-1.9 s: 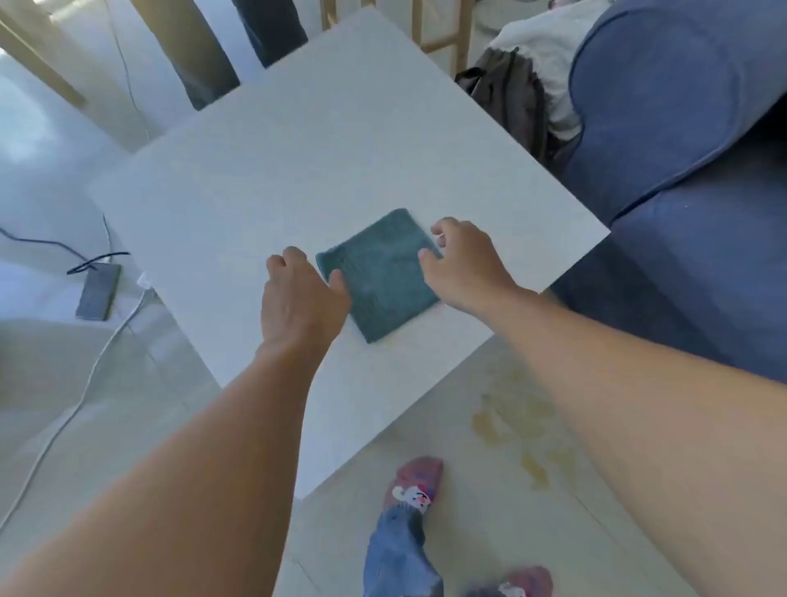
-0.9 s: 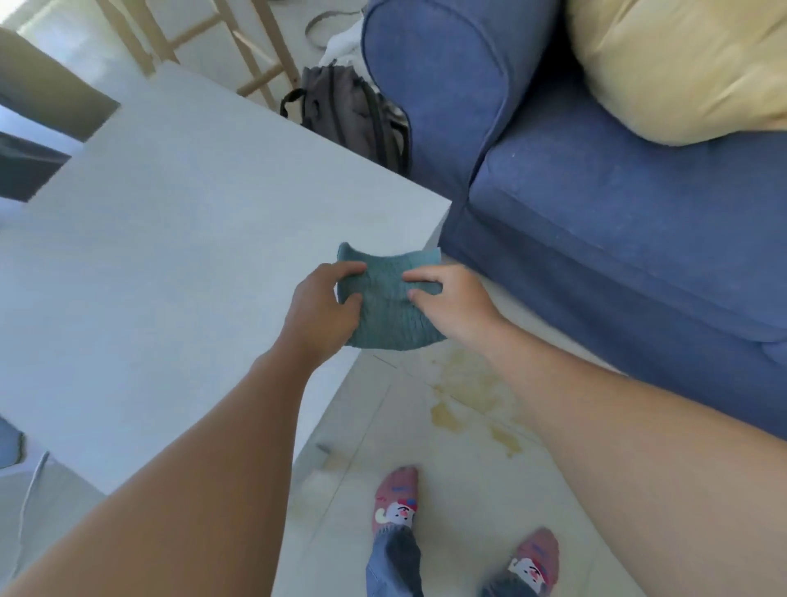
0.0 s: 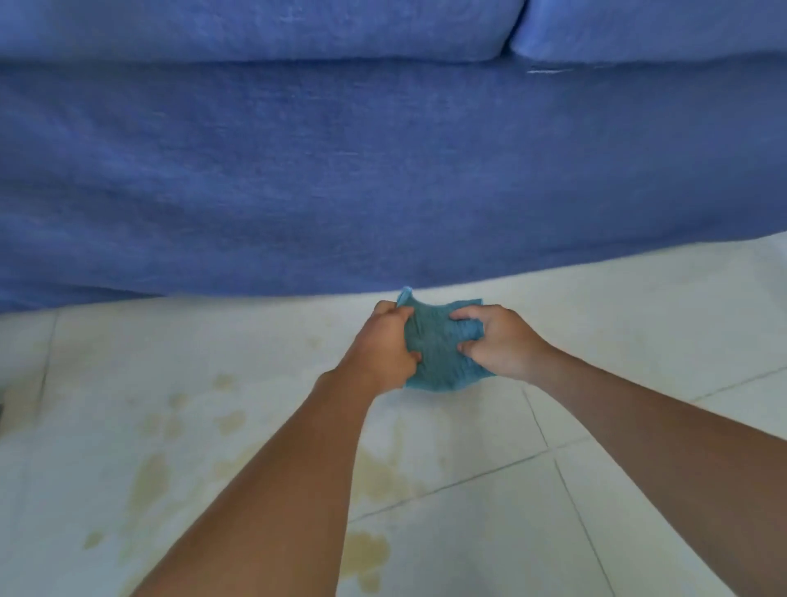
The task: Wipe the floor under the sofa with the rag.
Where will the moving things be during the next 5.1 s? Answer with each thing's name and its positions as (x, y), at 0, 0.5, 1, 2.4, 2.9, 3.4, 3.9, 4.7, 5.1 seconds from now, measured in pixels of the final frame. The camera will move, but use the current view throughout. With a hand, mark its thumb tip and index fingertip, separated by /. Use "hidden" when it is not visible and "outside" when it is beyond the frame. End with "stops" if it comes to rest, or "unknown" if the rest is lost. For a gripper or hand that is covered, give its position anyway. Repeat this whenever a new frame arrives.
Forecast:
teal folded rag: (443, 343) (477, 346) (493, 351) (382, 298) (303, 314) (424, 422) (437, 463) (355, 448) (383, 443)
left hand: (414, 352)/(411, 314) (389, 331)/(391, 291) (375, 415)/(384, 303) (238, 375)/(242, 276) (225, 385)/(231, 283) (216, 381)/(261, 300) (239, 389)/(257, 319) (194, 399)/(207, 347) (189, 398)/(197, 347)
right hand: (461, 346)/(450, 316) (482, 335)/(488, 309) (460, 357)/(468, 317) (348, 298)/(353, 261) (278, 321)/(265, 286) (395, 433)/(404, 381) (399, 465)/(425, 412) (318, 463)/(328, 403) (344, 451)/(356, 391)

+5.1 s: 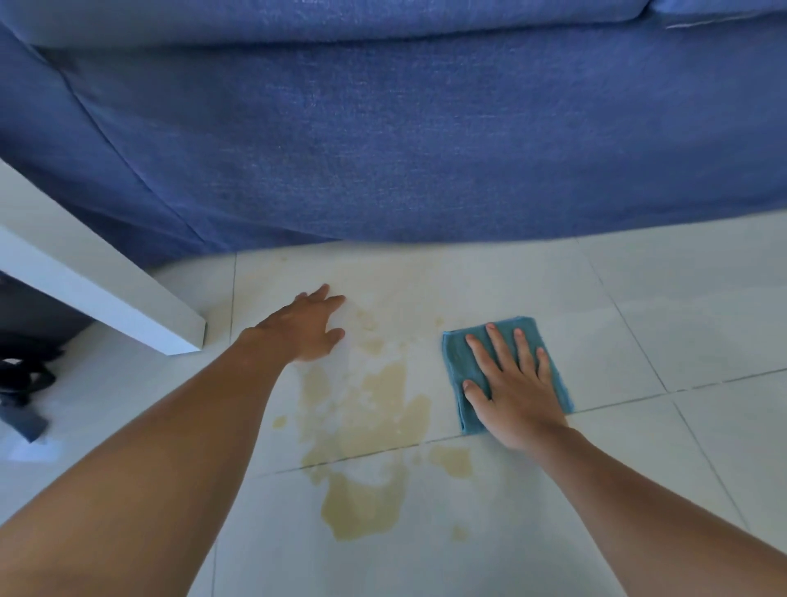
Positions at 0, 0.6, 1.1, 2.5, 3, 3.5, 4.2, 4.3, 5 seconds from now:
teal folded rag: (505, 374) (429, 319) (332, 290) (484, 400) (489, 482) (474, 458) (362, 340) (354, 369) (310, 351)
left hand: (339, 329)/(341, 291) (278, 377)/(259, 332) (284, 380)/(254, 336) (292, 445)/(256, 383) (276, 470)/(246, 420) (268, 466)/(243, 418) (280, 468)/(243, 421) (283, 469)/(243, 420) (287, 473)/(230, 413)
right hand: (470, 379)/(475, 332) (397, 327)/(398, 286) (303, 306)/(297, 270) (454, 413)/(458, 367) (442, 492)/(472, 440) (432, 466)/(456, 414) (333, 365)/(329, 320) (336, 398)/(313, 355) (275, 375)/(270, 336)

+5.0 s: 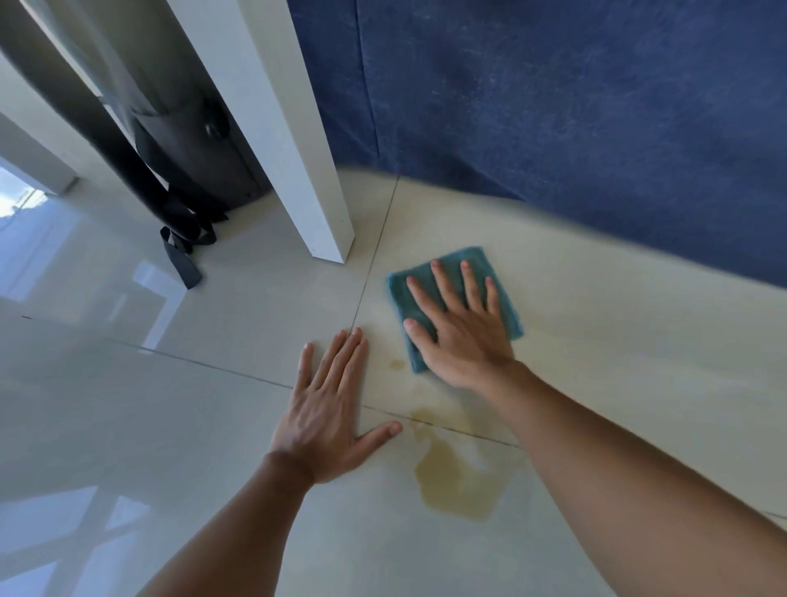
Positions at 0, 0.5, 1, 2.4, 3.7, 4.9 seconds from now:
teal folded rag: (453, 308) (448, 352) (561, 464) (464, 427) (587, 476) (486, 458)
left hand: (402, 420)/(361, 337) (406, 436)/(362, 343) (406, 440)/(361, 349) (396, 531)/(357, 394) (396, 513)/(363, 399) (368, 514)/(335, 402)
right hand: (412, 318)/(416, 275) (409, 374)/(405, 323) (508, 464)/(536, 413) (420, 447)/(427, 389) (532, 467)/(573, 424) (433, 480)/(467, 415)

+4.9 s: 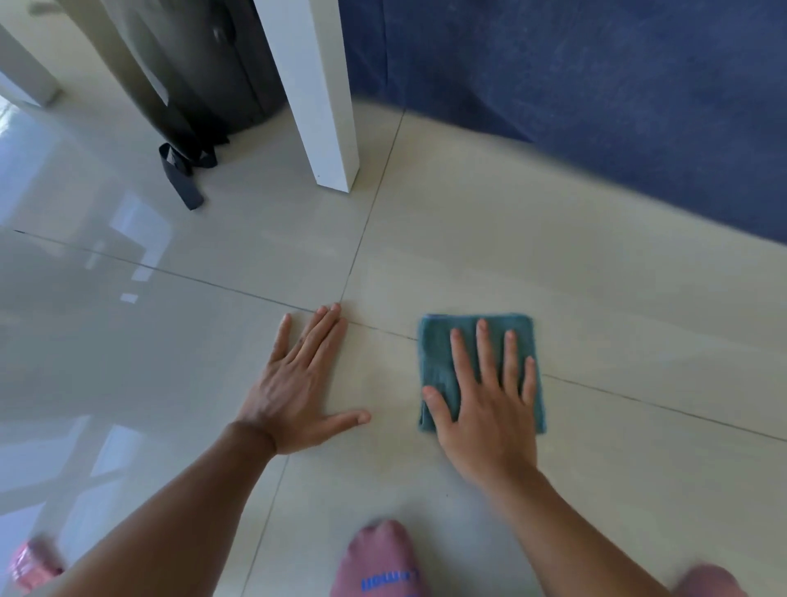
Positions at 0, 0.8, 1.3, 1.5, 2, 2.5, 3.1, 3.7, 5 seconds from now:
teal folded rag: (480, 373) (426, 413) (432, 418) (429, 417) (489, 381) (440, 430) (663, 335) (459, 312) (637, 327)
left hand: (372, 414)/(341, 320) (334, 363)/(324, 313) (332, 363)/(323, 314) (333, 364)/(324, 317) (347, 349)/(341, 301) (349, 351)/(341, 304) (396, 308)/(379, 261) (382, 284)/(365, 241) (491, 300)/(482, 266)
right hand: (431, 391)/(464, 337) (382, 470)/(386, 392) (399, 425)/(408, 364) (386, 429)/(399, 361) (455, 379)/(486, 332) (395, 440)/(416, 377) (629, 312)/(678, 297) (419, 326)/(426, 273) (602, 315)/(639, 281)

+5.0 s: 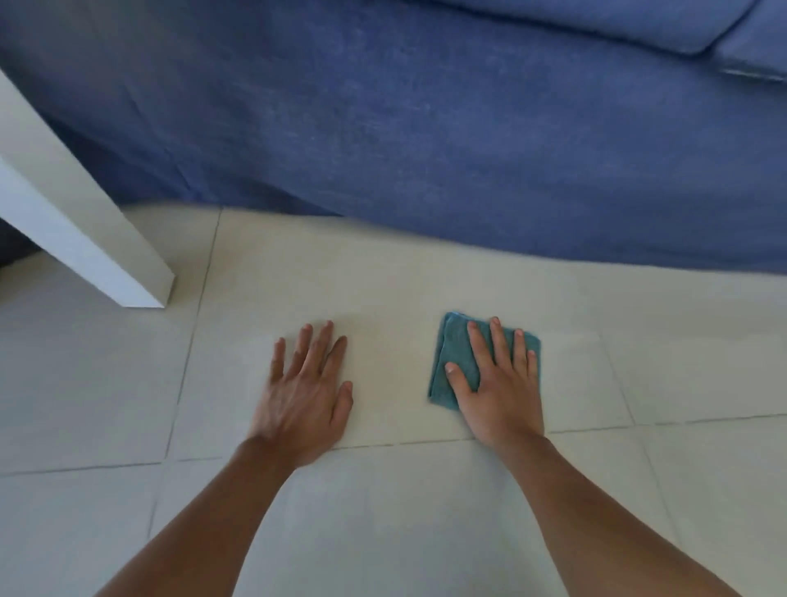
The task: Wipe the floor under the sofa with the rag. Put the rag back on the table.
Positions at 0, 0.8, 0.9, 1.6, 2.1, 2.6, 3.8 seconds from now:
teal folded rag: (486, 367) (487, 374) (461, 391) (471, 398) (410, 371) outside hidden
left hand: (345, 384)/(335, 347) (366, 386)/(360, 355) (374, 380)/(367, 355) (430, 380)/(429, 357) (379, 377)/(368, 324) outside unknown
right hand: (454, 365)/(477, 324) (452, 365)/(481, 328) (426, 388)/(443, 345) (501, 389)/(514, 376) (436, 370)/(431, 344) outside unknown

